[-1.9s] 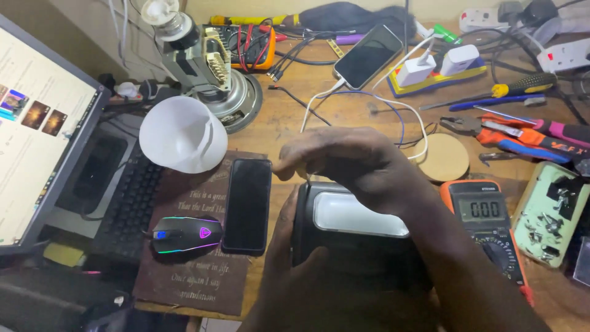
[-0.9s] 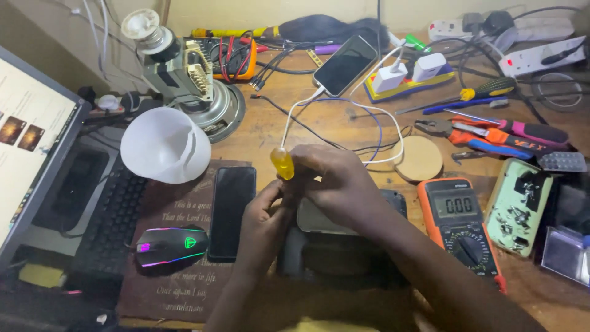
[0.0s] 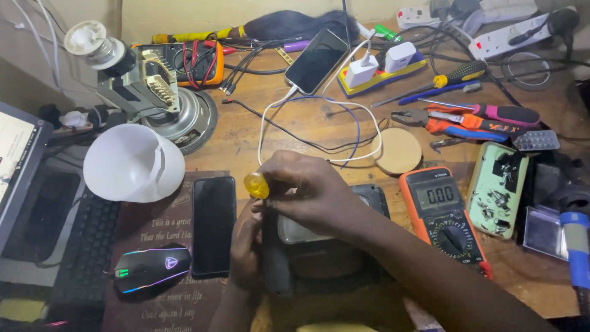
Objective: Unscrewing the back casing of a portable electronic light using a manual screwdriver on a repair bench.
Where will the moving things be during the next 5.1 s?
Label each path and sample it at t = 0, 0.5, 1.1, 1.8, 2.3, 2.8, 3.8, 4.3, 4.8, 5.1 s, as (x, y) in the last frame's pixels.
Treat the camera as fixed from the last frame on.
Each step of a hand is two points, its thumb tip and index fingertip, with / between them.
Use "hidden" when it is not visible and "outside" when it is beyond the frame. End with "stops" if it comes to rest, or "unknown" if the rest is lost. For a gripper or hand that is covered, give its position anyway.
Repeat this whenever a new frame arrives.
yellow-handled screwdriver: (260, 190) (254, 186) (258, 190) (358, 155) (448, 176) (483, 197) (428, 246) stops
black portable light: (327, 242) (330, 242) (330, 240) (336, 238) (342, 238) (336, 211) (335, 211) (337, 210) (332, 211) (332, 211)
left hand: (259, 209)/(280, 193) (257, 211)/(278, 195) (255, 213)/(277, 190) (299, 262)/(265, 197) (318, 273)/(294, 205) (306, 233)/(294, 174) (311, 231)/(294, 174) (313, 231)/(292, 174) (338, 230)/(321, 180) (354, 223)/(337, 177)
right hand: (258, 206)/(257, 191) (260, 206)/(251, 189) (256, 212)/(250, 198) (329, 179)/(319, 164) (412, 189)/(407, 172) (448, 205)/(445, 186) (394, 244)/(399, 244) (430, 257)/(467, 244) (414, 276)/(456, 239) (444, 270)/(467, 239)

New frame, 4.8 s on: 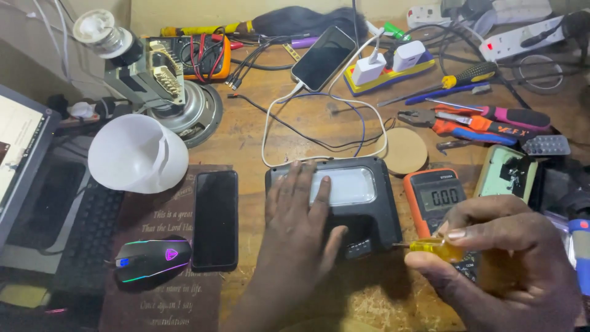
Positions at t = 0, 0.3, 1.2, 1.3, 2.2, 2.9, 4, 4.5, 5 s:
yellow-handled screwdriver: (427, 247) (429, 250) (425, 245) (421, 244) (441, 252) stops
black portable light: (334, 209) (334, 209) (328, 210) (327, 210) (331, 207) (319, 197) stops
left hand: (340, 227)/(324, 176) (356, 220)/(340, 174) (351, 221)/(343, 174) (351, 222)/(342, 174) (346, 221)/(349, 205) (226, 261)/(240, 257) outside outside outside
right hand: (415, 275)/(460, 238) (447, 270)/(471, 239) (457, 275)/(433, 251) (436, 272)/(428, 247) outside/(458, 321) (248, 263)/(235, 256) outside outside outside

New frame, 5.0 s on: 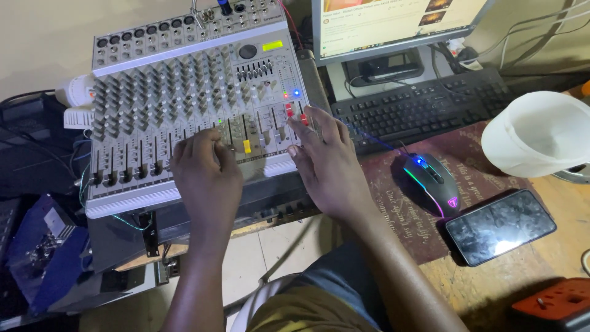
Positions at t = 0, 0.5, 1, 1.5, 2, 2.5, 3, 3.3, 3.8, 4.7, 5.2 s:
black portable light: (564, 312) (564, 312) (564, 312) (564, 312) (564, 312) (564, 312) (564, 312) (564, 312) outside outside outside
left hand: (216, 147)/(222, 138) (221, 147)/(228, 133) (222, 147)/(227, 133) (308, 164)/(315, 158) (346, 178)/(359, 183) (546, 266)/(544, 263) outside outside outside outside outside
right hand: (294, 148)/(288, 119) (296, 152)/(292, 123) (301, 154)/(299, 123) (334, 165)/(328, 148) (368, 192)/(356, 172) (527, 283)/(554, 256) outside outside outside outside outside

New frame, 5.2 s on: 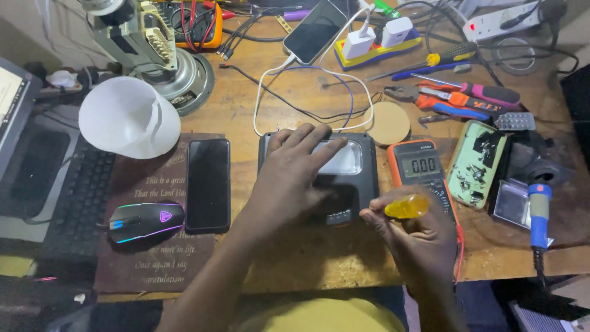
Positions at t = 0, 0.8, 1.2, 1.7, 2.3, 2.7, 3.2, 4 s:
yellow-handled screwdriver: (398, 208) (401, 232) (396, 233) (397, 234) (405, 233) (356, 222) (326, 235) (295, 256)
black portable light: (318, 179) (318, 204) (310, 199) (311, 197) (307, 203) (301, 207) (300, 210) (296, 210)
left hand: (340, 192)/(343, 140) (299, 194)/(303, 177) (283, 225)/(249, 187) (281, 222)/(251, 189) (277, 225)/(250, 190) stops
right hand: (365, 210)/(377, 212) (370, 243)/(371, 230) (366, 239)/(366, 231) (367, 239)/(377, 230) (375, 237)/(375, 217) (335, 234)/(334, 215) (303, 239)/(312, 234) (328, 250)/(309, 253)

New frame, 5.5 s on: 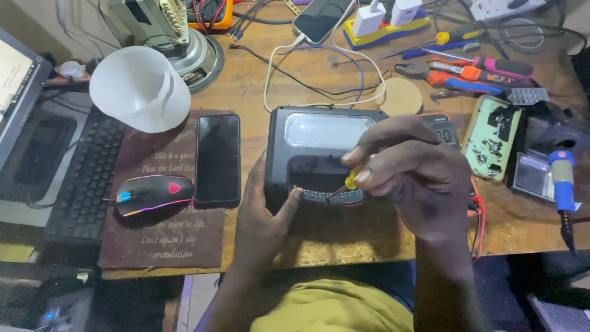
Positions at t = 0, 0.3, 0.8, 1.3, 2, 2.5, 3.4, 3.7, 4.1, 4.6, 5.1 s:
yellow-handled screwdriver: (352, 183) (342, 179) (351, 181) (359, 176) (383, 115) (344, 126) (342, 130) (345, 126) (342, 128) (344, 130) (338, 128)
left hand: (297, 189)/(264, 153) (276, 208)/(254, 173) (318, 224)/(328, 182) (326, 226)/(329, 187) (331, 219)/(331, 188) (331, 220)/(332, 187) (332, 216)/(332, 188) (331, 216)/(332, 188) (333, 218)/(332, 187) (335, 230)/(333, 189) (329, 223)/(331, 187)
right hand: (368, 169)/(364, 170) (355, 194)/(345, 187) (327, 201)/(343, 138) (339, 197)/(334, 185) (353, 135)/(350, 129) (325, 145)/(336, 149) (356, 118)/(347, 112) (346, 115)/(350, 106) (335, 113)/(339, 100) (319, 142)/(319, 134) (328, 147)/(325, 133)

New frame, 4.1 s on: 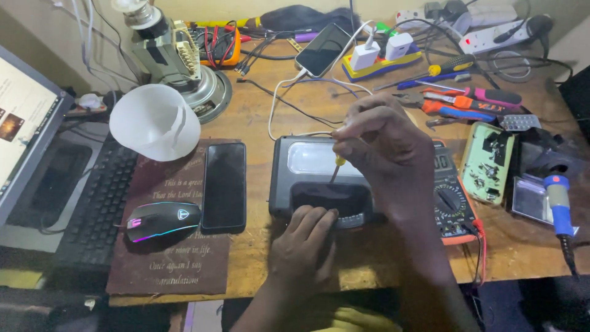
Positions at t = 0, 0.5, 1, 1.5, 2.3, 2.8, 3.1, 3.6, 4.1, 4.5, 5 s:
black portable light: (330, 181) (331, 182) (333, 183) (335, 181) (339, 175) (340, 176) (341, 174) (343, 173) (335, 178) (329, 180) (328, 180)
left hand: (335, 241)/(334, 212) (338, 253)/(335, 213) (331, 247)/(333, 212) (332, 245)/(335, 213) (334, 237)/(335, 212) (335, 236)/(335, 211) (334, 236)/(336, 211) (335, 234)/(336, 211) (333, 241)/(332, 212) (328, 249)/(331, 211) (330, 252)/(333, 213)
right hand: (333, 147)/(336, 135) (320, 170)/(319, 163) (328, 175)/(325, 162) (340, 180)/(334, 165) (447, 192)/(447, 198) (457, 202)/(440, 186) (450, 198)/(445, 197) (447, 192)/(452, 203) (445, 178)/(439, 172) (321, 174)/(341, 176) (319, 179)/(329, 167)

